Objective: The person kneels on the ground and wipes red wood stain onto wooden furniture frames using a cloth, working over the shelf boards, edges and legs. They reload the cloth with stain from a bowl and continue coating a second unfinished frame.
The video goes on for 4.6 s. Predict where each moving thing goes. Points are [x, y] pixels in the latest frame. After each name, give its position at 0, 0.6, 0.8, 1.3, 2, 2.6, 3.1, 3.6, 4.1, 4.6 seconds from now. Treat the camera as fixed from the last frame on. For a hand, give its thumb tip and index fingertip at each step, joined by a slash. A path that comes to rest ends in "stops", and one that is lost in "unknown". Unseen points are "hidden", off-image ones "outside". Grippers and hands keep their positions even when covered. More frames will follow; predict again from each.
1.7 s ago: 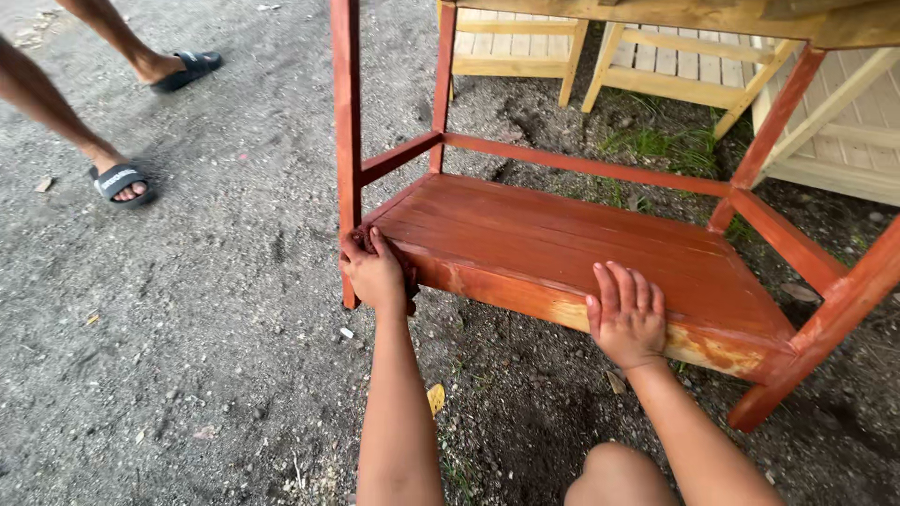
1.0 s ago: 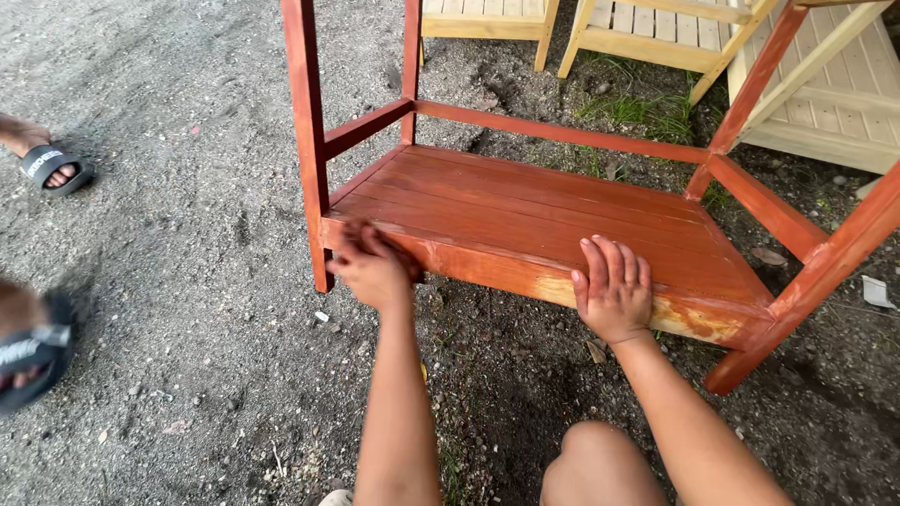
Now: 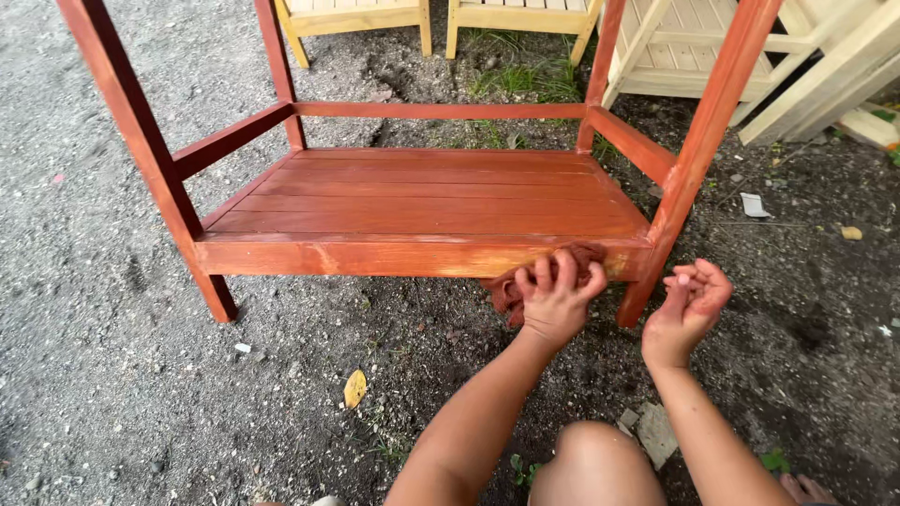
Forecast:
red stain-soaked cloth: [541, 278] [435, 271] [356, 262] [467, 270] [446, 264] [562, 270] [405, 261] [578, 262] [376, 257] [489, 261]
left hand: [581, 284]/[595, 264] [449, 300]/[483, 293] [358, 292]/[396, 285] [502, 299]/[536, 289] [464, 296]/[492, 289] [617, 298]/[638, 283] [412, 285]/[451, 276] [630, 286]/[649, 269] [368, 280]/[413, 272] [513, 291]/[548, 279]
right hand: [682, 275]/[696, 265] [630, 276]/[603, 271] [636, 280]/[618, 268] [637, 288]/[609, 277] [666, 290]/[607, 277] [667, 299]/[613, 282] [665, 295]/[603, 270] [674, 299]/[630, 262] [682, 291]/[614, 268] [674, 298]/[618, 297]

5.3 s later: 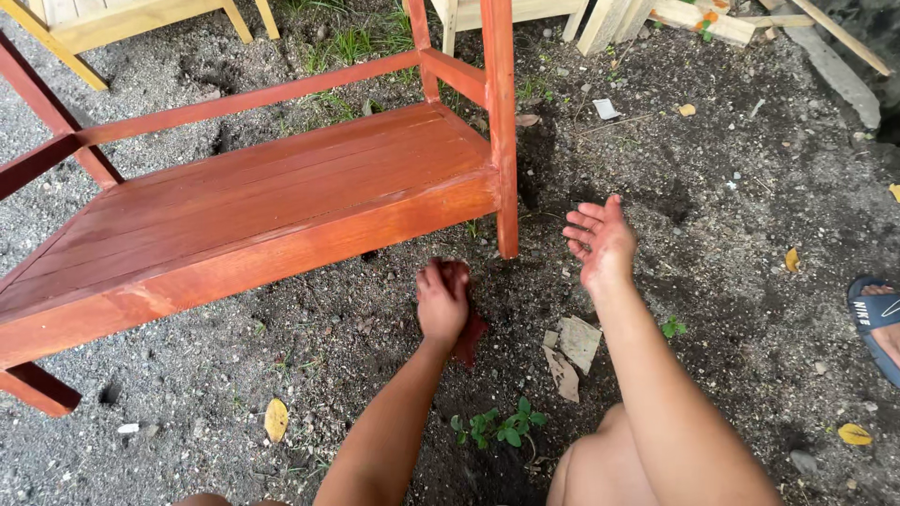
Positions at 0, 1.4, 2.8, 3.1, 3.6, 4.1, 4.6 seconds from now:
red stain-soaked cloth: [458, 312] [510, 328] [507, 260] [489, 227] outside [478, 227] [497, 191]
left hand: [460, 276]/[434, 258] [517, 297]/[508, 274] [527, 266]/[533, 231] [516, 207]/[513, 169] outside [519, 226]/[513, 191] [511, 178]/[507, 142]
right hand: [616, 196]/[582, 209] [608, 194]/[579, 206] [621, 198]/[601, 207] [615, 200]/[595, 208] [622, 196]/[609, 201] [622, 193]/[606, 199] [606, 190]/[591, 190]

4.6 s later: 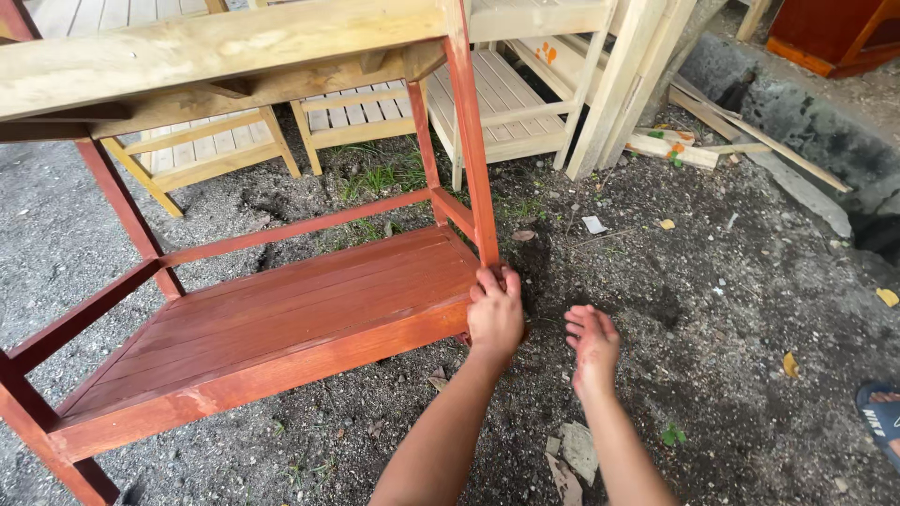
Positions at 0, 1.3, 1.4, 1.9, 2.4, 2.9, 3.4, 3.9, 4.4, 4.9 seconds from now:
red stain-soaked cloth: [495, 309] [467, 28] [428, 44] [34, 104] [373, 75] [146, 131] [167, 269] [139, 305] [62, 492] hidden
left hand: [507, 299]/[502, 269] outside outside outside [406, 14]/outside [127, 93]/[93, 43] [148, 228]/[138, 208] [176, 301]/[123, 234] outside/[9, 466] unknown
right hand: [589, 308]/[578, 308] [549, 177]/[538, 181] [525, 170]/[515, 174] [445, 189]/[436, 194] [451, 204]/[443, 208] [395, 241]/[389, 242] [144, 291]/[183, 217] [105, 341]/[125, 325] outside unknown

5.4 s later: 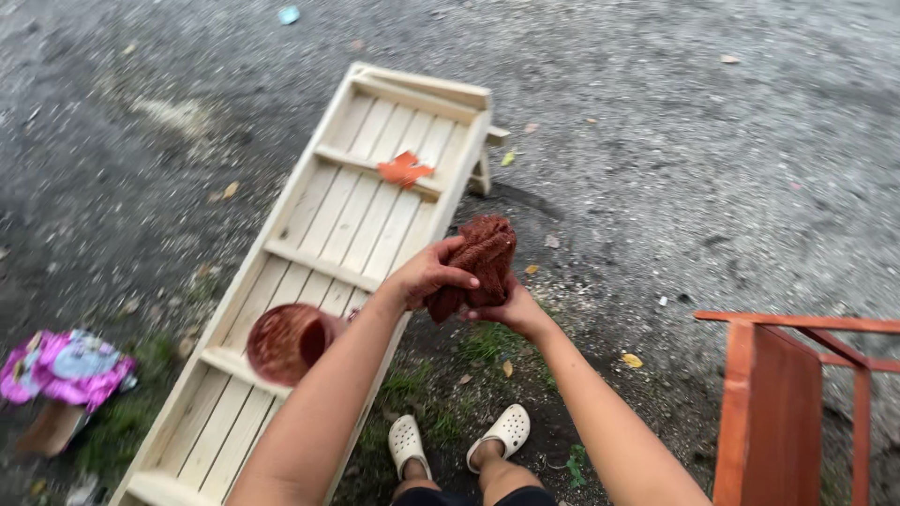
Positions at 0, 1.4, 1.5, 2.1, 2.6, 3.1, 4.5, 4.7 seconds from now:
red stain-soaked cloth: [477, 264] [339, 347] [334, 350] [338, 368] [337, 352] [339, 359] [324, 347] [327, 346]
left hand: [473, 284]/[487, 248] [354, 353]/[357, 346] [356, 357]/[359, 351] [355, 364]/[359, 361] [351, 340]/[341, 326] [356, 349]/[355, 342] [315, 325]/[317, 322] [314, 322]/[314, 316]
right hand: [469, 315]/[480, 263] [339, 366]/[325, 332] [329, 367]/[323, 331] [343, 367]/[323, 326] [343, 364]/[320, 322] [347, 364]/[325, 322] [314, 306]/[331, 317] [312, 315]/[323, 329]

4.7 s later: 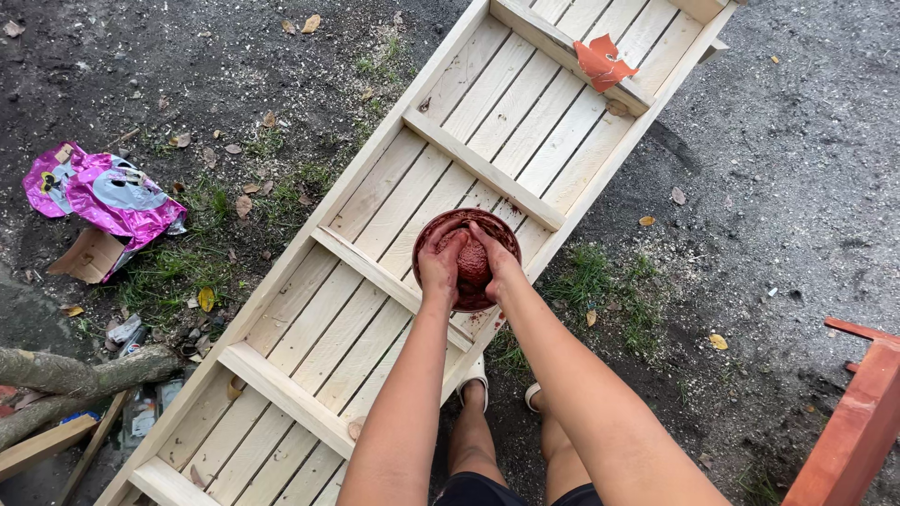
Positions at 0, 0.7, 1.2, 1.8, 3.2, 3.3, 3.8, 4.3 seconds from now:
left hand: [464, 227]/[460, 219] [442, 221]/[455, 227] [459, 231]/[466, 230] [461, 240]/[474, 235] [461, 230]/[464, 231] [458, 224]/[460, 228] [443, 233]/[454, 225] [436, 238]/[461, 218]
right hand: [469, 219]/[462, 236] [461, 234]/[480, 237] [459, 242]/[472, 233] [451, 248]/[463, 224] [469, 233]/[483, 236] [465, 234]/[481, 231] [456, 229]/[471, 218] [440, 241]/[455, 222]

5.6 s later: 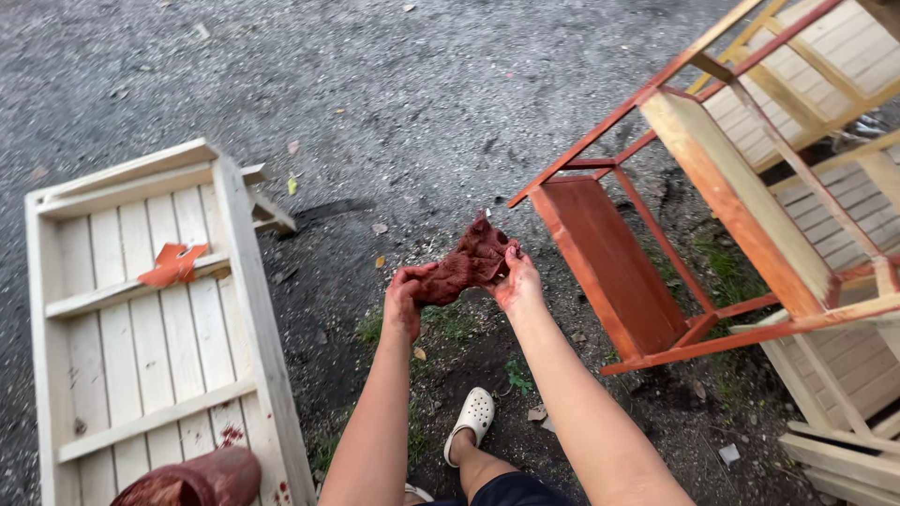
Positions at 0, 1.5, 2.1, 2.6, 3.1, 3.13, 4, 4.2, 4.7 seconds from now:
red stain-soaked cloth: [461, 267] [704, 294] [667, 289] [696, 292] [751, 321] [752, 321] [782, 336] [768, 335] [777, 339]
left hand: [423, 281]/[427, 259] [700, 262]/[697, 233] [654, 274]/[665, 258] [685, 243]/[709, 280] [761, 312]/[776, 304] [764, 312]/[778, 301] [787, 341]/[786, 328] [788, 331]/[797, 335] [801, 338]/[805, 337]
right hand: [509, 237]/[504, 229] [759, 317]/[796, 300] [700, 323]/[726, 318] [765, 278]/[758, 277] [804, 350]/[798, 355] [797, 356]/[790, 360] [741, 312]/[770, 314] [724, 314]/[736, 319] [720, 315]/[747, 322]

